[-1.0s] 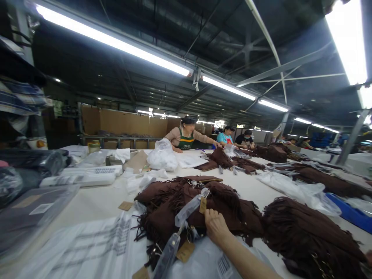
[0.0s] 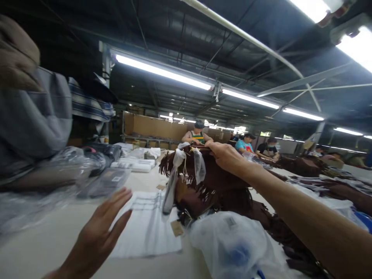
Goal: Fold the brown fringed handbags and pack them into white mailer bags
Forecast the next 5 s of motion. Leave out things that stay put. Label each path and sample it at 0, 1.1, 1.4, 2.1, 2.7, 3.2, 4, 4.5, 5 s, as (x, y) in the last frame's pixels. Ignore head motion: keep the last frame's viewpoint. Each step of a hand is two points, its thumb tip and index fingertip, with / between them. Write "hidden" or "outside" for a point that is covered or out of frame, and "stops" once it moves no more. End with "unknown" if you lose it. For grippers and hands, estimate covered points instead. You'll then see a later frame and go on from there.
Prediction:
brown fringed handbag: (206, 177) outside outside outside outside (133, 230) outside outside outside
left hand: (124, 214)/(136, 196) outside outside outside outside (55, 236)/(55, 243) outside outside outside
right hand: (213, 153)/(206, 152) outside outside outside (175, 278)/outside (176, 233)/(170, 236) outside unknown

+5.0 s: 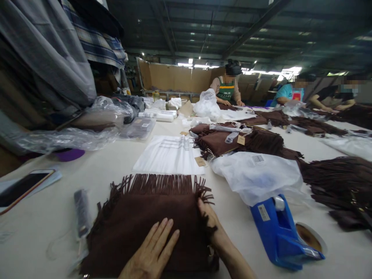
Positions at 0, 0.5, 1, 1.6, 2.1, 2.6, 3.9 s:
brown fringed handbag: (152, 229) (140, 230) (151, 225) (154, 222) (155, 225) (157, 225) (158, 226)
left hand: (153, 250)/(179, 234) (162, 255)/(173, 243) (89, 218)/(105, 206) (80, 238)/(82, 249) (100, 230)/(99, 223) (103, 227)/(103, 223) outside/(56, 272)
right hand: (197, 199)/(194, 203) (172, 209)/(179, 196) (184, 215)/(182, 199) (183, 214)/(182, 196) (182, 214)/(181, 197) stops

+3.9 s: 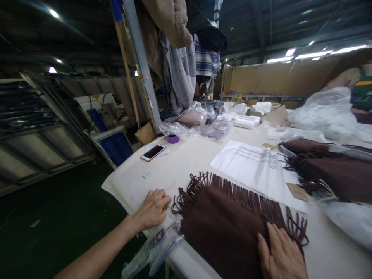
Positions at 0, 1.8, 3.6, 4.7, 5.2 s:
brown fringed handbag: (230, 231) (230, 228) (228, 217) (237, 220) (236, 223)
left hand: (160, 210)/(166, 209) (182, 225)/(176, 234) (191, 201)/(202, 205) (220, 252)/(228, 217) (184, 228)/(183, 204)

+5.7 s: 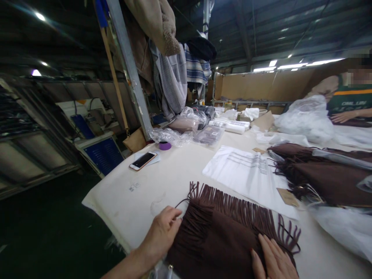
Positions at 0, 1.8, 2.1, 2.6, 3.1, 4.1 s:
brown fringed handbag: (227, 242) (227, 241) (229, 239) (230, 243) (226, 242) (230, 206)
left hand: (180, 220)/(184, 218) (195, 229)/(192, 214) (230, 250)/(225, 235) (206, 243)/(209, 226) (191, 201)/(188, 205) (220, 188)/(227, 201)
right hand: (254, 252)/(255, 237) (258, 258)/(254, 245) (257, 257)/(253, 238) (253, 261)/(251, 240) (306, 256)/(302, 262) (258, 203)/(244, 208)

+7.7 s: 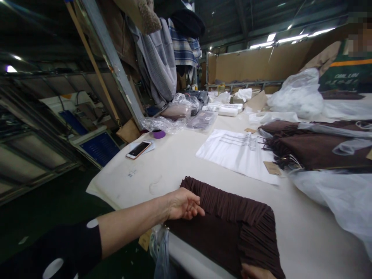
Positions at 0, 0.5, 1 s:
left hand: (205, 202)/(200, 204) (150, 222)/(151, 218) (148, 230)/(149, 226)

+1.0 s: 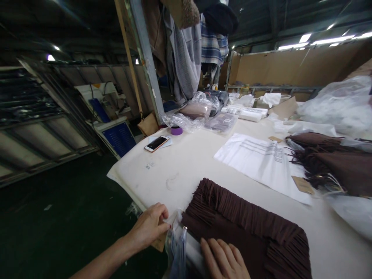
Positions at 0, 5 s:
brown fringed handbag: (244, 236) (313, 228)
left hand: (165, 225)/(165, 221) outside

